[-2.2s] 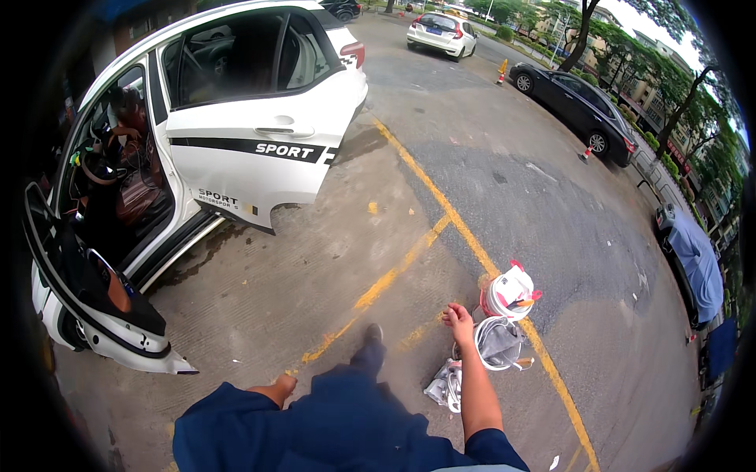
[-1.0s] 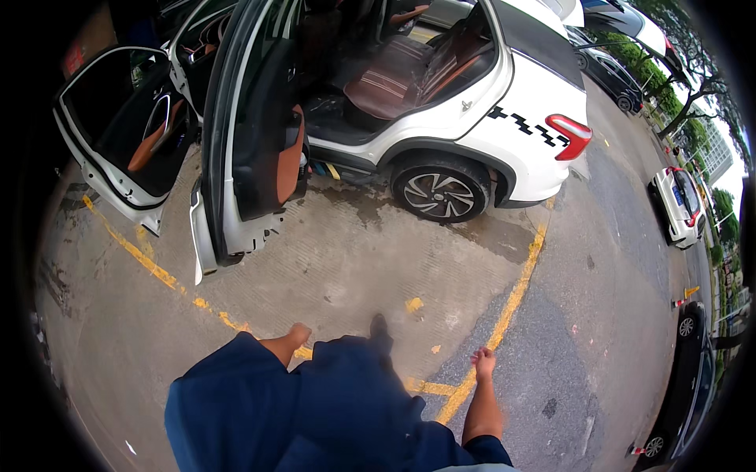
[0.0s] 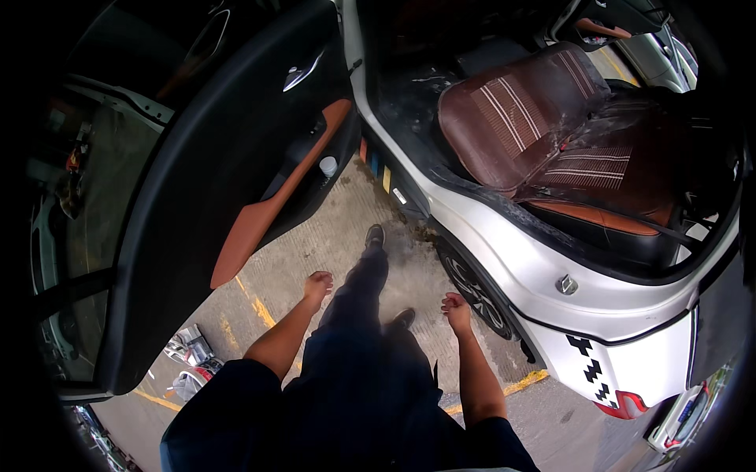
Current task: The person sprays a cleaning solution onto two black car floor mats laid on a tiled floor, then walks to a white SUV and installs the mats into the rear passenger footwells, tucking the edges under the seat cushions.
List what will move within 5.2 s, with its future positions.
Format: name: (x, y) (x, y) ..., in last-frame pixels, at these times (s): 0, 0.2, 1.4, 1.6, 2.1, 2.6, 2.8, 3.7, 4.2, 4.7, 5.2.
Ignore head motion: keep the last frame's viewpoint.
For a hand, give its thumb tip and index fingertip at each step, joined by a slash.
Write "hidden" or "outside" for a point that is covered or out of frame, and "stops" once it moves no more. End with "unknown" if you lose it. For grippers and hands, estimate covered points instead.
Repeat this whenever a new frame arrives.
black car floor mat: (413, 100) (413, 100) (433, 97) (430, 97) (431, 93) (432, 103) stops
left hand: (330, 275)/(332, 271) (361, 228)/(361, 225) (410, 126)/(409, 125) (408, 132)/(406, 131) (437, 127)/(431, 127) (413, 137)/(413, 141) (404, 150)/(405, 152) (418, 159)/(419, 160) (412, 110)/(407, 108) (382, 92)/(377, 92) (382, 84)/(378, 84)
right hand: (448, 299)/(446, 293) (439, 235)/(438, 224) (463, 115)/(470, 111) (463, 114)/(470, 111) (464, 118)/(472, 112) (423, 147)/(426, 138) (422, 166)/(439, 170) (436, 163)/(447, 174) (425, 166)/(435, 167) (413, 167)/(416, 165) (413, 160)/(415, 160)

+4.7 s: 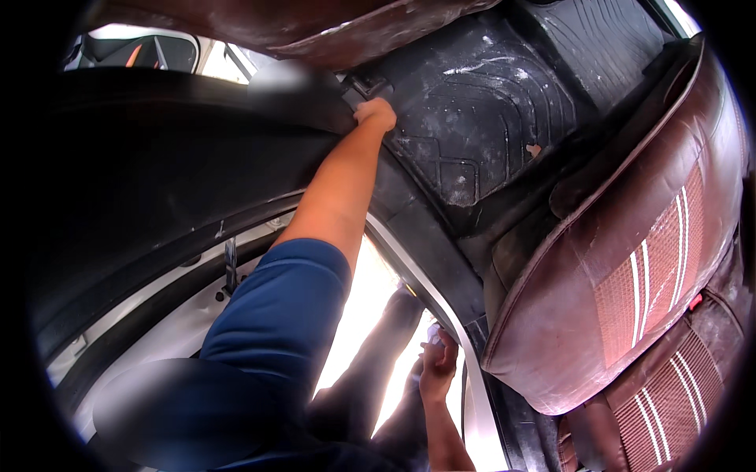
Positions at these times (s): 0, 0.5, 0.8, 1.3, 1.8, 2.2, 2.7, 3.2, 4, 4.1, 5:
black car floor mat: (478, 118) (485, 116) (482, 118) (515, 123) (561, 110) (569, 114) (563, 115) (555, 107) (589, 119) (590, 120) (579, 116)
left hand: (380, 114)/(374, 112) (377, 99)/(371, 95) (373, 104)/(358, 102) (422, 129)/(418, 114) (483, 218)/(494, 195) (485, 222)/(517, 179) (501, 125)/(518, 70) (469, 86)/(474, 79) (482, 58)/(451, 55) (504, 45)/(471, 40) outside
right hand: (432, 348)/(441, 333) (432, 342)/(439, 328) (435, 344)/(444, 329) (419, 342)/(427, 322) (511, 210)/(538, 184) (518, 197)/(521, 207) (533, 187)/(532, 198) (531, 195)/(532, 206) (519, 260)/(524, 273) (517, 261)/(521, 274) (513, 285)/(515, 301)

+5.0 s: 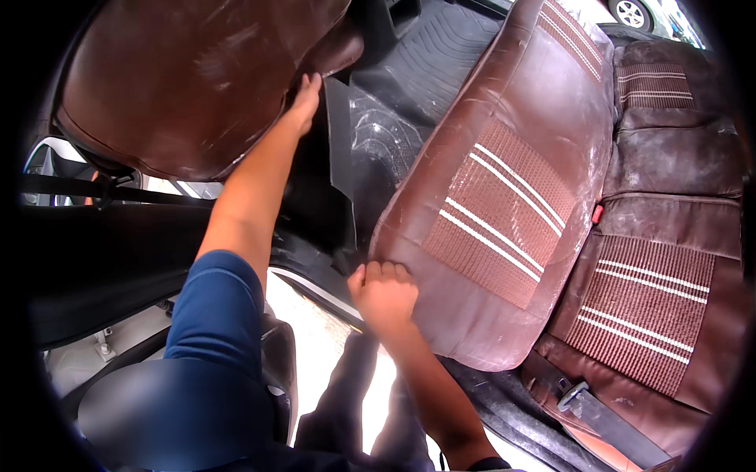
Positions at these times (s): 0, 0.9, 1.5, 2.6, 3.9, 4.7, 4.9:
black car floor mat: (378, 147) (374, 150) (374, 134) (349, 172) (350, 178) (356, 161) (359, 162)
left hand: (322, 73)/(307, 73) (371, 94)/(369, 84) (336, 173)/(327, 188) (287, 228)/(279, 231) (318, 234)/(293, 238) (378, 239)/(365, 226) (378, 235)/(367, 222)
right hand: (367, 266)/(374, 276) (319, 270)/(331, 279) (318, 266)/(333, 274) (377, 299)/(405, 295) (402, 314)/(430, 308) (415, 321)/(427, 316) (426, 314)/(426, 309)

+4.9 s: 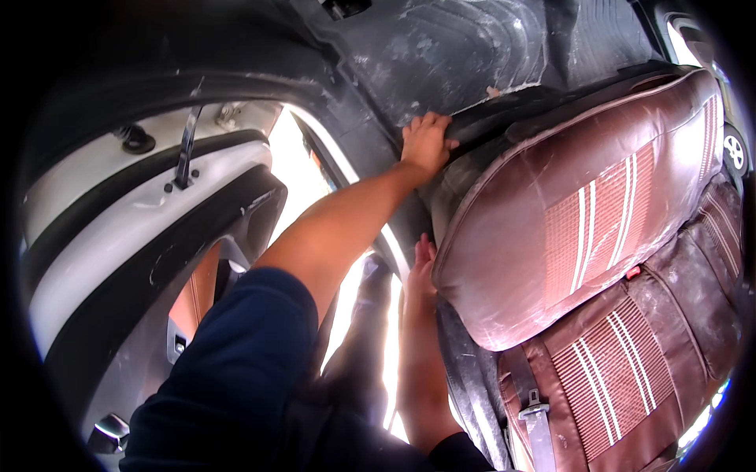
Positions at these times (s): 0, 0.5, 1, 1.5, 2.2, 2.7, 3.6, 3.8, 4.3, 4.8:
black car floor mat: (467, 53) (451, 64) (456, 52) (456, 43) (493, 46) (526, 54) (457, 29) (457, 29) hidden hidden
left hand: (450, 142)/(445, 121) (445, 133)/(438, 113) (441, 134)/(431, 118) (415, 131)/(395, 115) (379, 116)/(370, 115) (391, 166)/(376, 164) (359, 149)/(345, 143) (344, 249)/(336, 242) (375, 367)/(370, 359) (448, 441)/(448, 438)
right hand: (439, 247)/(438, 240) (433, 247)/(441, 244) (424, 234)/(430, 235) (354, 215)/(364, 218) (372, 222)/(373, 226) (381, 235)/(383, 241) (391, 338)/(410, 325) (381, 376)/(387, 367) (383, 440)/(382, 437) (413, 443)/(414, 439)

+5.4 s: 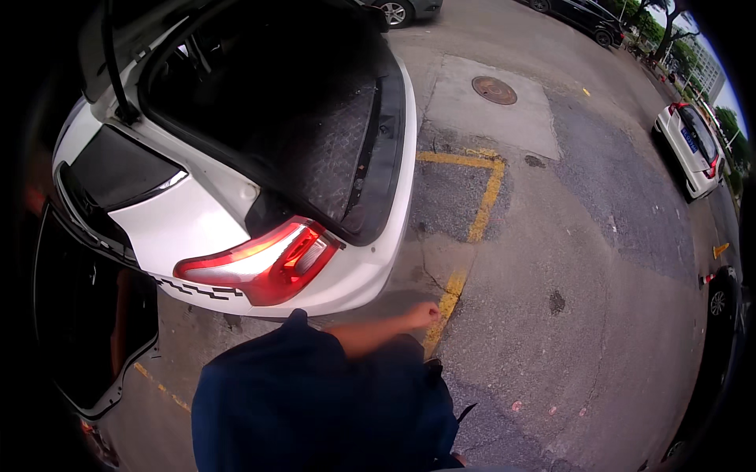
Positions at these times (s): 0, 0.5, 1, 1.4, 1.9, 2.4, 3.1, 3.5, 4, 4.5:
black car floor mat: (213, 226) (213, 226) (213, 226) (213, 226) (213, 226) (213, 226) (213, 226) (213, 226) (213, 226) (208, 133)
left hand: (436, 316)/(434, 314) (420, 274)/(418, 276) (445, 183)/(443, 186) (443, 127)/(442, 132) (407, 65)/(406, 69) (369, 64)/(370, 67) (298, 51)/(299, 53) (269, 64)/(270, 66) (251, 79)/(251, 81) (243, 90)/(245, 92)
right hand: (456, 444)/(453, 445) (566, 251)/(565, 250) (572, 212)/(572, 212) (492, 82)/(490, 84) (490, 80)/(490, 83) (405, 39)/(405, 40) (328, 41)/(327, 43) (279, 61)/(279, 63) (250, 97)/(250, 99) (223, 121)/(221, 126)

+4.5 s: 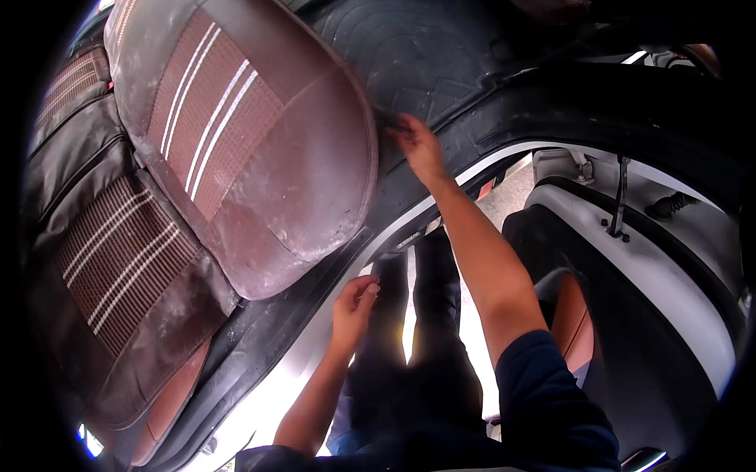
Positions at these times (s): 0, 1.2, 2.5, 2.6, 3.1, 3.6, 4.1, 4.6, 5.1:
black car floor mat: (408, 59) (402, 38) (395, 38) (392, 37) (404, 46) (419, 88) (412, 78) (392, 34) (370, 20)
left hand: (374, 288)/(375, 281) (385, 246)/(383, 241) (363, 215)/(347, 205) (364, 215)/(348, 204) (352, 216)/(351, 215) (341, 220)/(345, 222) (334, 222)/(337, 222) (411, 243)/(412, 240) (390, 57)/(375, 56)
right hand: (393, 134)/(403, 116) (379, 124)/(358, 95) (378, 119)/(358, 92) (379, 119)/(359, 92) (381, 120)/(364, 93) (348, 208)/(349, 212) (353, 200)/(353, 201) (360, 102)/(357, 77) (353, 98)/(342, 82)

